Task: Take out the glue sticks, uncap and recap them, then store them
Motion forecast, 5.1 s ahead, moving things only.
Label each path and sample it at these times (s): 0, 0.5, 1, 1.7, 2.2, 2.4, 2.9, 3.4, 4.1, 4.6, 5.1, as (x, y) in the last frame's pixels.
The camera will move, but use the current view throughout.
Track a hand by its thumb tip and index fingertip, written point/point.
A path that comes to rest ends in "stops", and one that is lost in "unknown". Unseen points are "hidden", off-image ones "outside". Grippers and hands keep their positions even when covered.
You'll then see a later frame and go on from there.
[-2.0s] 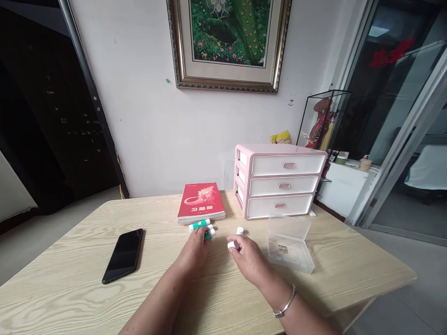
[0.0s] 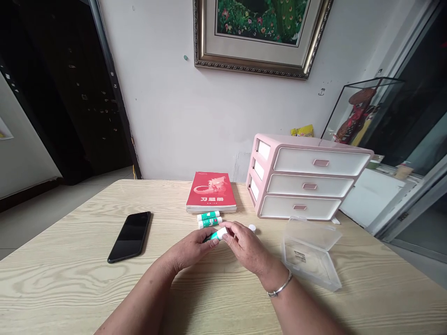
green and white glue stick: (213, 236) (214, 239) (215, 236) (216, 237) (220, 240) (218, 239) (200, 237) (207, 239) (215, 241) stops
white glue stick cap: hidden hidden hidden hidden hidden hidden (251, 241) (251, 241) (244, 235) (241, 228) (239, 223)
left hand: (222, 239)/(227, 234) (223, 241)/(225, 240) (221, 242)/(224, 238) (221, 243)/(224, 237) (221, 245)/(224, 238) (222, 243)/(222, 238) (207, 221)/(201, 242) (211, 222)/(203, 242) (224, 238)/(220, 232) (211, 226)/(210, 220) (214, 220)/(213, 217)
right hand: (224, 234)/(219, 226) (223, 229)/(221, 233) (223, 232)/(220, 235) (223, 228)/(224, 238) (228, 223)/(231, 245) (233, 220)/(232, 243) (257, 208)/(250, 223) (257, 211)/(255, 225) (242, 239)/(243, 237) (236, 230)/(237, 228) (238, 221)/(235, 219)

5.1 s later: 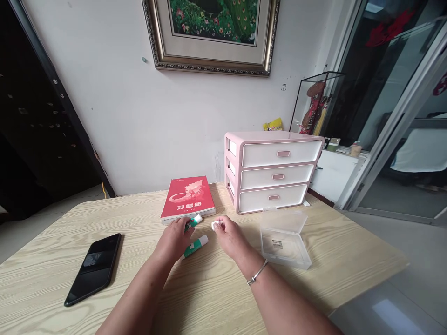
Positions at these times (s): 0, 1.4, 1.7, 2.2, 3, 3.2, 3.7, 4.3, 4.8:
green and white glue stick: (191, 223) (197, 239) (200, 239) (199, 239) (198, 239) (196, 239) (174, 238) (190, 239) (190, 234)
white glue stick cap: (215, 225) (201, 233) (206, 233) (209, 235) (203, 235) (202, 233) (199, 234) (195, 235) (195, 232)
left hand: (192, 228)/(191, 224) (203, 240)/(202, 248) (204, 242)/(205, 243) unknown
right hand: (215, 223)/(213, 221) (207, 233)/(201, 225) (204, 232)/(202, 229) (198, 243)/(197, 228) (202, 228)/(203, 231) (214, 218)/(208, 223) (220, 215)/(214, 220) (232, 213)/(228, 211) (231, 230)/(226, 223)

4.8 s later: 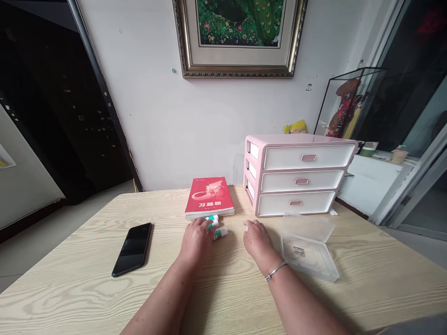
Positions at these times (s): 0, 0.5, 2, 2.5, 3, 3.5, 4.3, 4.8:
green and white glue stick: (209, 220) (209, 220) (216, 226) (223, 230) (220, 233) stops
white glue stick cap: (246, 227) (244, 226) (237, 217) (232, 221) (227, 227) (227, 230) (228, 231) (224, 229)
left hand: (214, 227)/(213, 222) (202, 224)/(204, 221) (218, 231)/(220, 226) (226, 233)/(225, 240) (227, 235)/(227, 242) (226, 238)/(222, 248) (227, 239)/(225, 247) (226, 234)/(225, 238)
right hand: (250, 231)/(244, 223) (247, 229)/(240, 222) (241, 213)/(238, 209) (236, 220)/(230, 212) (230, 228)/(224, 217) (226, 230)/(223, 229) (226, 231)/(223, 230) (236, 216)/(228, 219)

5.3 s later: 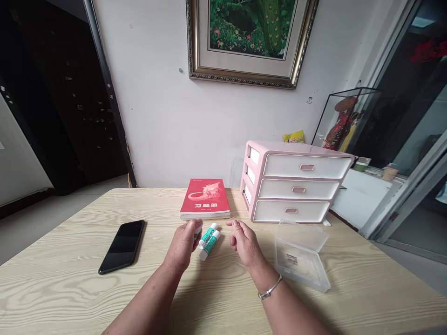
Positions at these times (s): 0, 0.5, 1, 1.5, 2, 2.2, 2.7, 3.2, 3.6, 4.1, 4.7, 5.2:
green and white glue stick: (210, 245) (210, 245) (213, 241) (214, 253) (214, 260) (213, 260) (211, 260) (209, 261) (214, 262) (289, 249) (289, 258) (292, 272)
green and white glue stick: (207, 236) (207, 236) (210, 237) (212, 247) (214, 253) (212, 253) (211, 251) (209, 253) (244, 249) (290, 244) (290, 254) (292, 262)
green and white glue stick: (196, 234) (198, 226) (209, 232) (211, 241) (213, 246) (211, 245) (210, 243) (209, 245) (244, 243) (290, 239) (290, 249) (292, 254)
white glue stick cap: (198, 230) (202, 221) (213, 226) hidden hidden hidden hidden hidden hidden hidden hidden hidden
left hand: (199, 220)/(198, 239) (210, 222)/(203, 232) (211, 249)/(209, 231) (210, 259)/(212, 234) (216, 267)/(216, 233) (215, 272)/(213, 231) (203, 267)/(212, 234) unknown
right hand: (234, 220)/(226, 225) (230, 223)/(223, 230) (227, 228)/(223, 233) (224, 247)/(218, 229) (221, 269)/(212, 236) (217, 270)/(213, 246) (216, 267)/(209, 235) (212, 269)/(208, 242) (218, 269)/(216, 251) (294, 256)/(284, 239) (290, 265)/(287, 247) (295, 262)/(293, 264)

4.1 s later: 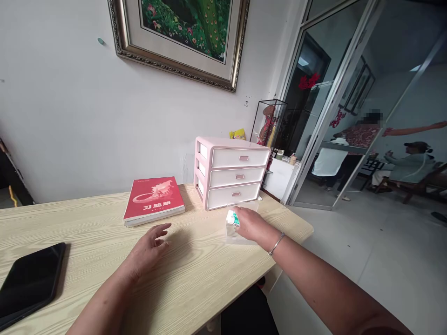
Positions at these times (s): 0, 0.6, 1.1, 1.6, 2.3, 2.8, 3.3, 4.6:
green and white glue stick: (235, 222) (236, 230) (239, 240) (239, 240) (211, 267) stops
green and white glue stick: (235, 219) (237, 227) (237, 232) (241, 232) (213, 257) (210, 259) stops
green and white glue stick: (235, 215) (237, 223) (237, 225) (241, 226) (213, 248) (209, 251) stops
clear plastic hinged box: (240, 233) (240, 233) (240, 233) (240, 233) (214, 258) (210, 260) stops
left hand: (170, 242)/(171, 226) (168, 246)/(172, 238) (168, 245)/(170, 238) (175, 241)/(174, 233) (202, 245)/(194, 224) (197, 279)/(201, 246) (193, 280)/(206, 258) (198, 280)/(206, 259)
right hand: (239, 226)/(232, 216) (237, 235)/(234, 223) (239, 231)/(239, 233) (253, 207)/(251, 197) (226, 228)/(218, 230) (230, 270)/(224, 240) (230, 266)/(220, 253) (227, 268)/(221, 256)

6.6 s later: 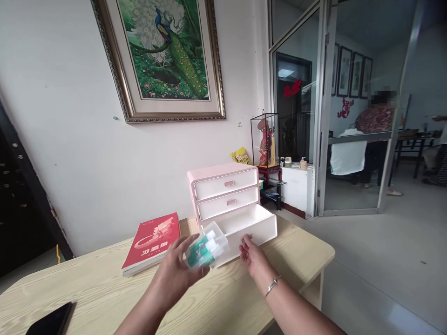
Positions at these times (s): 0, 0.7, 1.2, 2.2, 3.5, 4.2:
clear plastic hinged box: (205, 248) (235, 234) (233, 239) hidden hidden hidden
white drawer with pink handle: (247, 238) (255, 246) (256, 247) (228, 221) stops
left hand: (205, 265)/(198, 236) (237, 241)/(232, 225) (225, 226)/(224, 223) (157, 278)/(163, 279) (75, 254)/(63, 209) (104, 253)/(93, 209)
right hand: (243, 235)/(244, 240) (256, 247)/(253, 250) (253, 248)/(252, 252) (227, 221)/(228, 226) (145, 228)/(152, 190) (146, 223)/(155, 188)

